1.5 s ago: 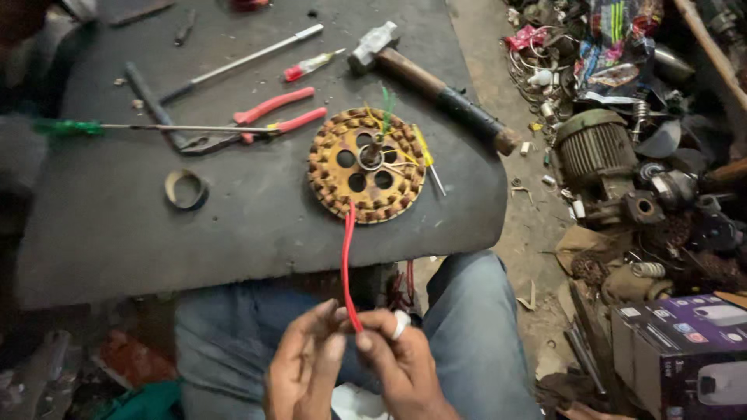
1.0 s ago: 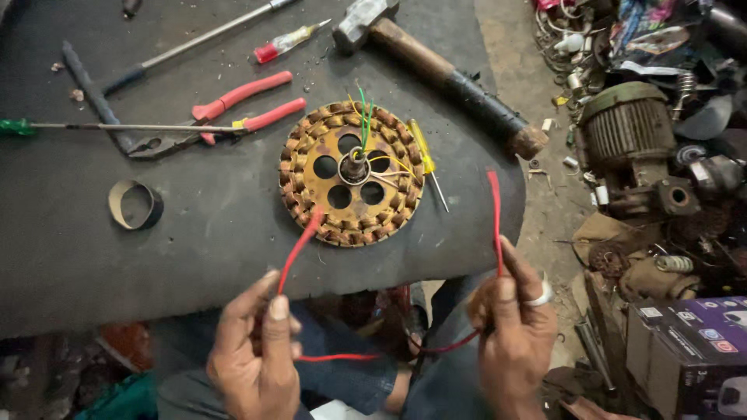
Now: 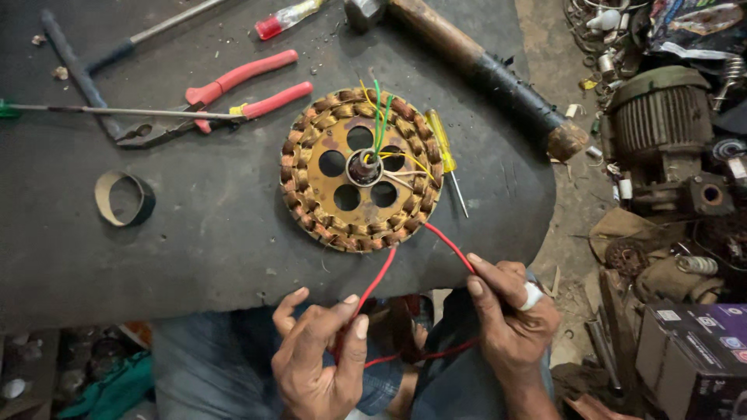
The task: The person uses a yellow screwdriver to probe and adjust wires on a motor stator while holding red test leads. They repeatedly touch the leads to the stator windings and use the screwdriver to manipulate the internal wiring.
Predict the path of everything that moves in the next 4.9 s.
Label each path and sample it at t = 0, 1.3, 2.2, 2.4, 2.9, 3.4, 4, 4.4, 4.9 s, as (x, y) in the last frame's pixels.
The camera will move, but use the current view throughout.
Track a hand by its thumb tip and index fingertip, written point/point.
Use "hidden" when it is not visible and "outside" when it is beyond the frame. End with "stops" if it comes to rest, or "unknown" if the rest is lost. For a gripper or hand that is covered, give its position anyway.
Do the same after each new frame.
right hand: (472, 279)/(475, 261) (474, 277)/(477, 260) (483, 273)/(489, 256) (478, 276)/(486, 260) (474, 275)/(480, 259) stops

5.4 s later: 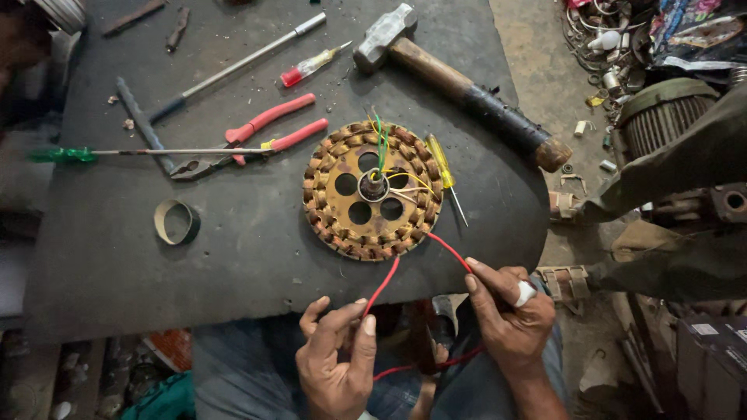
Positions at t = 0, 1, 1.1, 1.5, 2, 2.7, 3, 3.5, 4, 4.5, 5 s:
red test lead: (370, 303) (376, 299) (378, 296) (383, 295) (382, 294) stops
left hand: (371, 322)/(363, 304) (376, 318)/(369, 301) (379, 314)/(372, 297) (382, 313)/(377, 295) (381, 312)/(375, 293) (374, 311)/(366, 292) stops

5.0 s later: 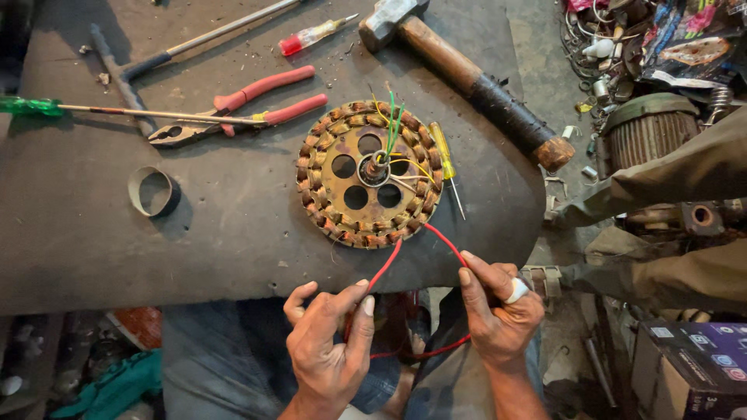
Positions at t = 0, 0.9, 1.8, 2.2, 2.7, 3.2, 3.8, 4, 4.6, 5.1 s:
red test lead: (372, 283) (372, 280) (368, 285) (365, 285) (366, 285) (365, 286) (364, 285) (363, 286) (359, 299) (241, 261)
red test lead: (456, 252) (456, 252) (456, 253) (456, 252) (457, 252) (459, 252) (455, 253) (455, 253) (395, 298) (244, 249)
left hand: (368, 303)/(363, 283) (368, 299)/(365, 279) (364, 306)/(361, 288) (360, 306)/(357, 290) (360, 306)/(356, 287) (360, 305)/(356, 289) (360, 305)/(356, 286) (359, 304)/(354, 288) (361, 332)/(370, 305) (260, 290)/(281, 278)
right hand: (462, 271)/(470, 255) (463, 272)/(470, 254) (463, 273)/(469, 256) (463, 273)/(470, 255) (461, 272)/(470, 254) (466, 274)/(469, 257) (463, 274)/(469, 257) (464, 276)/(470, 258) (414, 325)/(421, 305) (393, 284)/(419, 241)

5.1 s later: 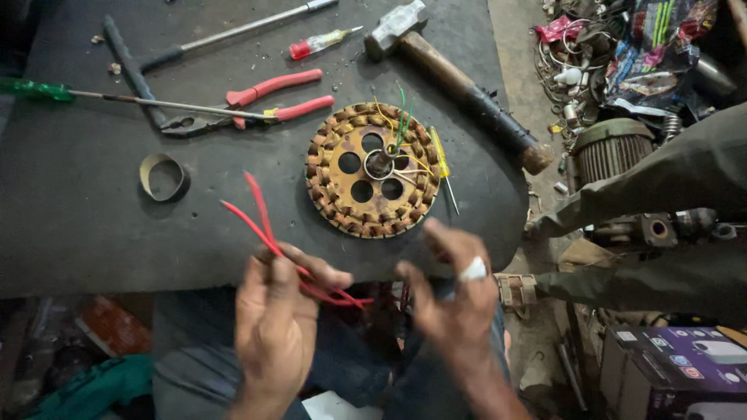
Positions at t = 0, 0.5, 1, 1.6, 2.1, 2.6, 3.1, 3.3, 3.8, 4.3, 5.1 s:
yellow-handled screwdriver: (444, 168) (444, 168) (441, 147) (456, 149) (491, 241) (451, 265) (446, 260) (448, 258) (449, 257) (430, 272) (464, 215)
red test lead: (264, 238) (263, 172) (276, 180) (286, 185) (289, 184) (291, 190) (291, 188) (292, 189) (295, 195) (299, 194) (300, 197)
red test lead: (267, 228) (261, 155) (280, 162) (294, 167) (297, 169) (300, 172) (301, 173) (303, 173) (306, 181) stops
left hand: (281, 265)/(299, 256) (323, 186)/(285, 181) (362, 213)/(298, 192) (377, 222)/(307, 194) (376, 221)/(308, 197) (374, 223)/(306, 211) (375, 223)/(307, 212) (375, 224)/(308, 213) (375, 228)/(310, 209) stops
right hand: (400, 266)/(427, 225) (376, 225)/(431, 176) (452, 151)/(469, 135) (466, 167)/(472, 148) (455, 230)/(465, 221) (411, 239)/(430, 234) (407, 239)/(419, 231) (409, 240)/(421, 232) (407, 237)/(419, 232) (407, 245)/(410, 237) (431, 216)/(530, 175)

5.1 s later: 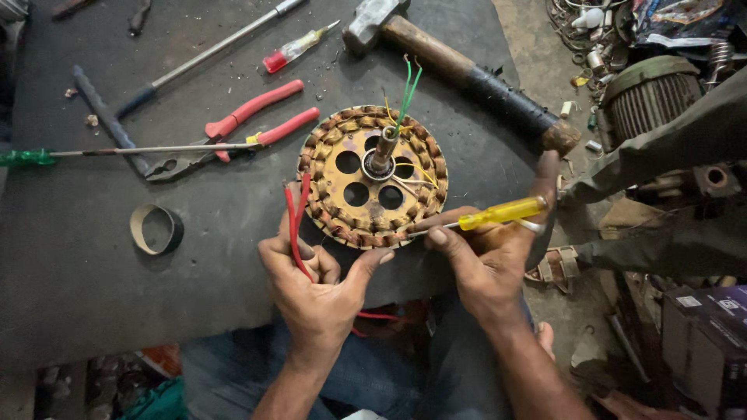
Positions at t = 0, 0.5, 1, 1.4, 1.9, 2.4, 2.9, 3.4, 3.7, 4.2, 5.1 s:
yellow-handled screwdriver: (479, 219) (471, 197) (463, 204) (461, 201) (483, 225) (473, 255) (470, 255) stops
left hand: (381, 249)/(310, 238) (384, 250)/(311, 240) (388, 253)/(307, 211) (384, 252)/(309, 221) (385, 249)/(316, 232) (386, 249)/(316, 231) (385, 250)/(313, 221) (385, 249)/(314, 232) (387, 249)/(313, 217) (385, 248)/(314, 239) (385, 249)/(315, 237)
right hand: (441, 226)/(551, 165) (438, 214)/(531, 140) (438, 218)/(510, 151) (435, 217)/(502, 148) (455, 229)/(493, 188) (438, 254)/(462, 239) (434, 250)/(459, 237) (433, 253)/(457, 238) (434, 243)/(462, 235) (428, 255)/(451, 243) (428, 251)/(454, 241)

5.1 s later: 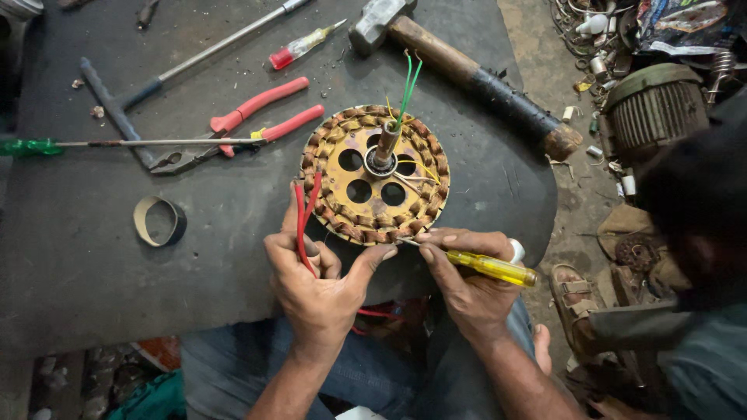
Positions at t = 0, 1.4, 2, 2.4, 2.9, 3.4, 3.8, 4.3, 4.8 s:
yellow-handled screwdriver: (467, 259) (457, 284) (469, 285) (490, 229) (470, 201) (468, 201) (454, 194) (462, 202) (459, 202)
left hand: (385, 247)/(316, 234) (385, 244)/(313, 228) (384, 244)/(312, 235) (385, 245)/(310, 225) (387, 254)/(302, 215) (387, 251)/(309, 229) (384, 251)/(309, 224) (385, 250)/(309, 232) (386, 252)/(311, 233)
right hand: (428, 250)/(453, 240) (418, 256)/(444, 256) (430, 246)/(460, 250) (451, 220)/(555, 187) (433, 215)/(542, 158) (434, 214)/(523, 158) (422, 212)/(490, 140) (434, 214)/(517, 154) (429, 216)/(511, 151)

